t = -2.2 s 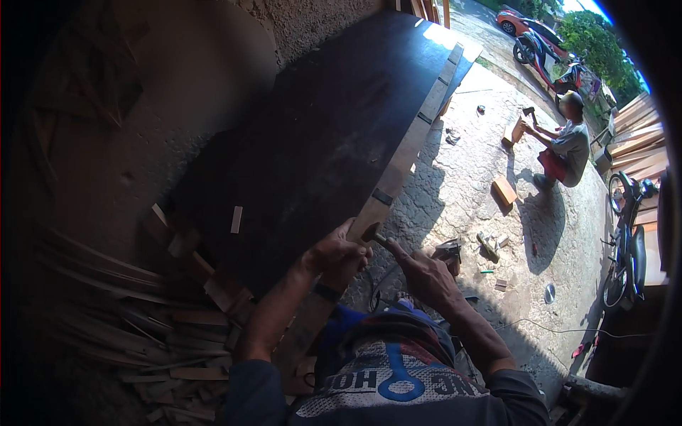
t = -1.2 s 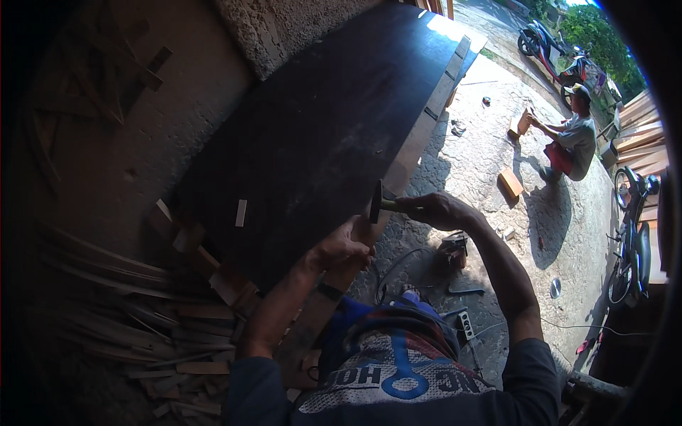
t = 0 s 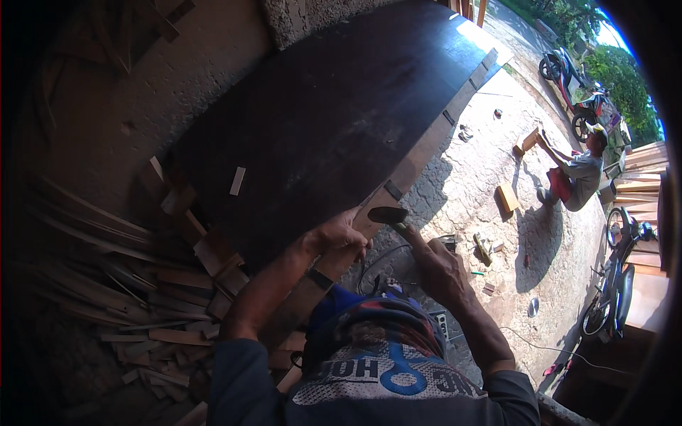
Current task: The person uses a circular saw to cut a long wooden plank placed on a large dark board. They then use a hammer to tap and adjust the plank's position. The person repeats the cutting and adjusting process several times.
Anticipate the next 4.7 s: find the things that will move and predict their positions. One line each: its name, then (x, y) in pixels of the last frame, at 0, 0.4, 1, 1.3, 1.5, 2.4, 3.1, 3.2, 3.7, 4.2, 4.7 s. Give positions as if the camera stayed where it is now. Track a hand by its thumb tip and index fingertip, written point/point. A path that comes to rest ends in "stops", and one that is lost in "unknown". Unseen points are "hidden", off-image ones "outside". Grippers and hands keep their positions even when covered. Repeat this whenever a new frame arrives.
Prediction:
long wooden plank: (373, 211) (372, 213) (375, 210) (369, 214) (373, 212) (390, 187) (388, 184) (381, 198) (389, 206) (393, 204) (395, 200)
hammer with green handle: (405, 231) (420, 232) (409, 233) (403, 233) (396, 240) (390, 221) (444, 202) (451, 197) (438, 206) (450, 214) (445, 200)
left hand: (369, 242)/(376, 216) (367, 244)/(373, 222) (364, 242)/(375, 220) (357, 245)/(369, 220) (360, 245)/(371, 221) (299, 238)/(302, 239) (389, 192)/(387, 192) (387, 199)/(385, 198) (391, 210)/(389, 209) stops
right hand: (421, 258)/(404, 227) (421, 257)/(409, 221) (414, 261)/(406, 228) (413, 264)/(405, 234) (405, 265)/(402, 237) (372, 222)/(369, 210) (436, 223)/(441, 209) (447, 222)/(454, 205) (446, 239)/(446, 205) stops

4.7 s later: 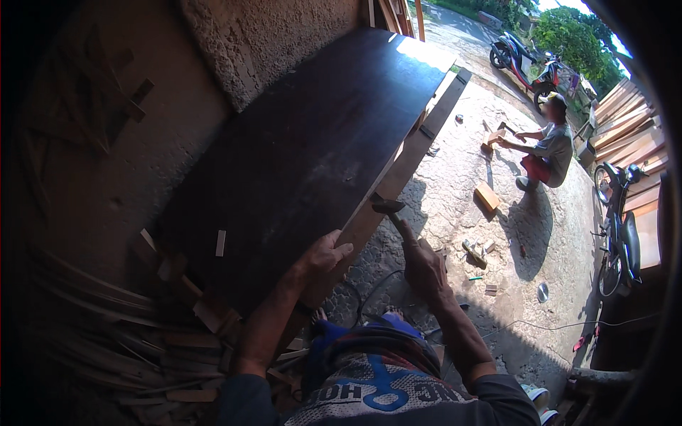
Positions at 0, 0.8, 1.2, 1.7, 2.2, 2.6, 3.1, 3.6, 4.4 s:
long wooden plank: (356, 234) (388, 213) (382, 212) (378, 213) (407, 212) (411, 210) (400, 213) (369, 213) (341, 264)
hammer with green handle: (400, 223) (427, 199) (410, 216) (382, 252) (493, 201) (521, 166) (516, 152) (387, 258) (409, 199)
left hand: (353, 244)/(353, 244) (318, 299)/(320, 295) (314, 315)/(315, 316) (389, 146)/(386, 143) (469, 130)/(466, 113) (474, 129)/(471, 112) (470, 124)/(466, 104) (432, 107)/(418, 83) (302, 346)/(301, 332)
right hand: (410, 254)/(402, 223) (410, 203)/(410, 196) (394, 223)/(387, 226) (366, 261)/(360, 262) (477, 222)/(498, 197) (503, 177)/(531, 145) (501, 166)/(522, 136) (368, 264)/(364, 236) (376, 204)/(382, 187)

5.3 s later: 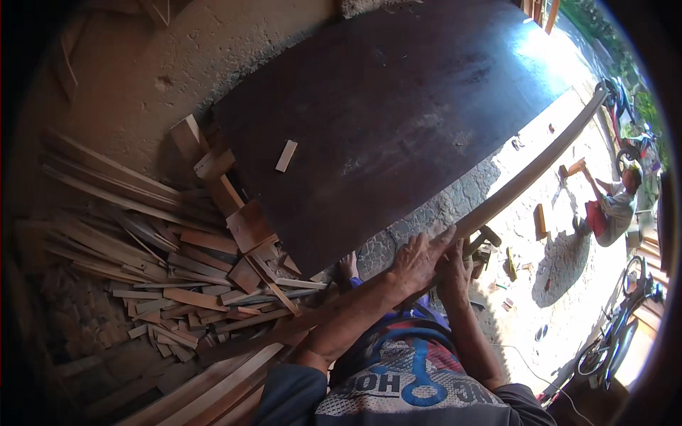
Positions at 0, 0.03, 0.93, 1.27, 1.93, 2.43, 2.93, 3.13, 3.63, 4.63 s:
long wooden plank: (432, 256) (428, 253) (398, 143) (395, 126) (406, 105) (458, 74) (437, 47) stops
hammer with green handle: (476, 243) (473, 242) (469, 282) (467, 347) (491, 305) (487, 291) hidden hidden hidden hidden
left hand: (433, 265)/(451, 224) (429, 267)/(447, 227) (372, 183)/(366, 153) (374, 160)/(370, 131) (368, 156)/(363, 129) (397, 129)/(392, 109) (496, 105)/(502, 90) (538, 138)/(542, 130) (529, 193)/(522, 194) (544, 164)/(537, 163)
right hand: (455, 243)/(452, 235) (454, 242)/(448, 237) (459, 270)/(450, 275) (463, 337)/(456, 341) (483, 301)/(477, 305) (477, 291)/(469, 298) (444, 265)/(436, 270) (448, 260)/(441, 265) (488, 245)/(479, 249) (522, 218)/(513, 221)

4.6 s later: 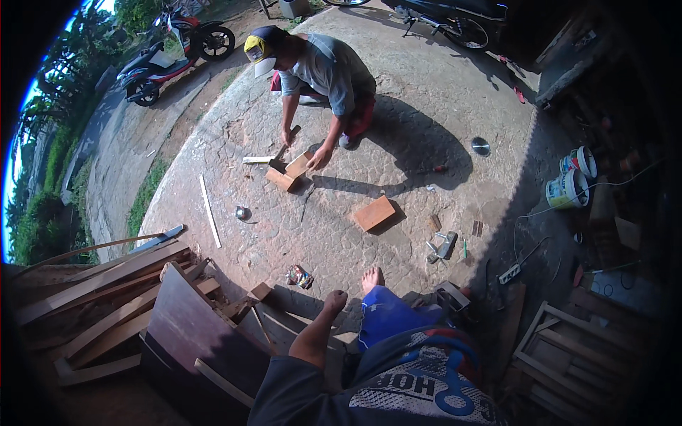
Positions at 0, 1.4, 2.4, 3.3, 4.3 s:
long wooden plank: (229, 387) (229, 387) outside outside outside
hammer with green handle: hidden (449, 358) outside outside hidden
left hand: (346, 293)/(345, 295) (396, 271)/(390, 268) (454, 303)/(448, 297) (450, 328)/(445, 321) (450, 333)/(444, 332)
right hand: (442, 329)/(444, 331) (441, 353)/(440, 354) outside outside (478, 425)/(485, 425)

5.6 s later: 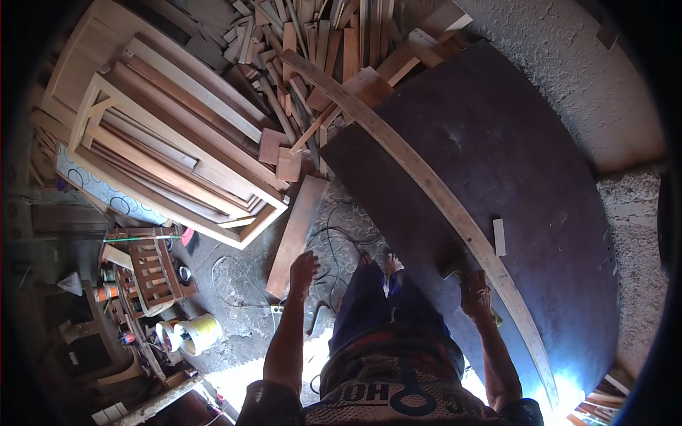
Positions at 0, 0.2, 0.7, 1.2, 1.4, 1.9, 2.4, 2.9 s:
long wooden plank: (453, 211) (453, 211) (418, 174) (485, 258) (479, 259) (494, 259) (448, 218) (421, 162)
hammer with green handle: (469, 283) (479, 284) (495, 280) (488, 284) (484, 289) (507, 346) (477, 287) (467, 232)
left hand: (310, 257)/(313, 253) (308, 195)/(310, 191) (327, 107)/(327, 111) (344, 96)/(347, 102) (342, 97)/(345, 107) (381, 130)/(382, 130) (410, 184)/(410, 190) (345, 123)/(351, 126)
right hand: (463, 284)/(467, 275) (476, 286)/(479, 279) (496, 283)/(501, 271) (477, 266)/(498, 254) (477, 268)/(492, 260) (503, 325)/(513, 317) (471, 288)/(482, 271) (454, 235)/(470, 216)

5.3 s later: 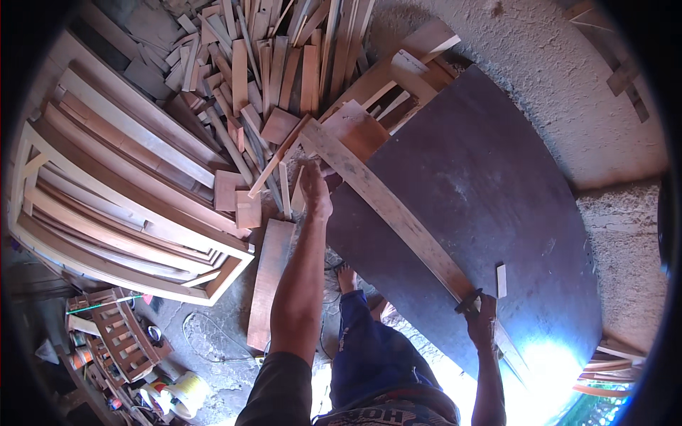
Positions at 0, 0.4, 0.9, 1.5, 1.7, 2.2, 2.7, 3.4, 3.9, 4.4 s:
long wooden plank: (439, 261) (455, 279) (458, 284) (456, 281) (455, 279) stops
hammer with green handle: (473, 307) (490, 324) (492, 326) (496, 334) stops
left hand: (313, 161)/(322, 158) (337, 156)/(334, 154) (347, 160)/(342, 158) (352, 165)/(351, 167) (351, 168)/(350, 170) (350, 168)/(351, 174) (352, 166)/(354, 173) (352, 167)/(353, 173) (352, 169)/(353, 174) (351, 167)/(350, 179)
right hand: (466, 313)/(479, 293) (481, 329)/(494, 312) (484, 332)/(495, 315) (487, 339)/(499, 323) (486, 340)/(498, 326) (483, 339)/(490, 333) stops

